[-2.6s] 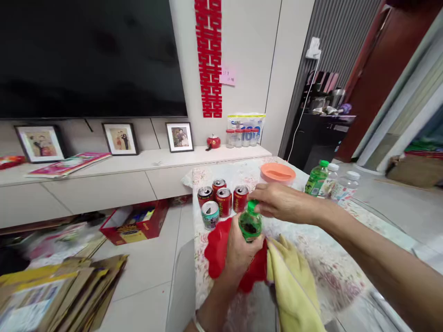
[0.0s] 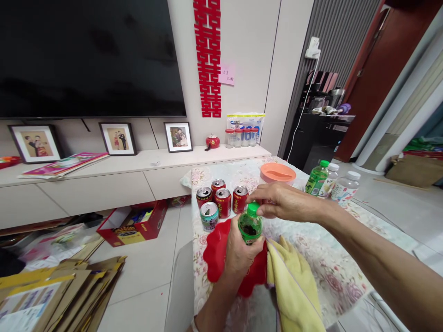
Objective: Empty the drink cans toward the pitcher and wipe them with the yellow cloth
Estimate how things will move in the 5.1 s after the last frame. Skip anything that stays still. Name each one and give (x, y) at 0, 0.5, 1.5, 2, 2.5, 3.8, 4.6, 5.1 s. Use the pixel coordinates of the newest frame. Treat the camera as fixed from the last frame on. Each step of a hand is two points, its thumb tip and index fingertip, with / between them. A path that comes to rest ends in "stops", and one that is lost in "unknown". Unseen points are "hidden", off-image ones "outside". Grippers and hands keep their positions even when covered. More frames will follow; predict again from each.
green plastic bottle with green cap: (250, 229) (249, 229) (250, 229) (250, 230) (250, 230) (245, 240) stops
left hand: (259, 236)/(247, 220) (259, 235)/(248, 220) (258, 236)/(247, 220) (260, 237)/(248, 222) (259, 236)/(247, 218) (256, 245)/(251, 233) (262, 249)/(257, 232) (259, 247)/(253, 232)
right hand: (255, 211)/(247, 210) (255, 213)/(247, 212) (247, 213)/(252, 213) (258, 213)/(243, 209) (245, 214)/(253, 207) (253, 207)/(240, 206) (262, 212)/(244, 207) (256, 211)/(246, 207)

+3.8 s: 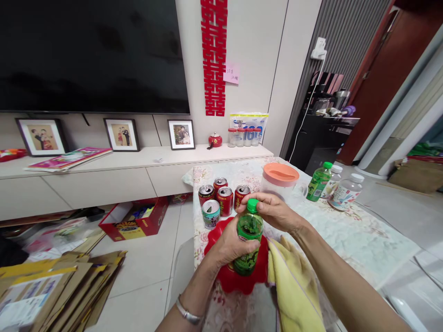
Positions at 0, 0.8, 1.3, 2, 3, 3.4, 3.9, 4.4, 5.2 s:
left hand: (258, 243)/(253, 231) (264, 247)/(259, 231) (261, 245)/(255, 230) (263, 244)/(258, 228) (265, 235)/(254, 221) (262, 241)/(256, 224) (265, 237)/(256, 221) (263, 239)/(256, 224) (262, 235)/(252, 221)
right hand: (257, 205)/(243, 204) (266, 211)/(247, 205) (260, 209)/(249, 205) (265, 204)/(250, 203) (255, 200)/(253, 199) (265, 201)/(249, 201) (259, 198)/(250, 201) (260, 202)/(248, 203) (267, 247)/(264, 231)

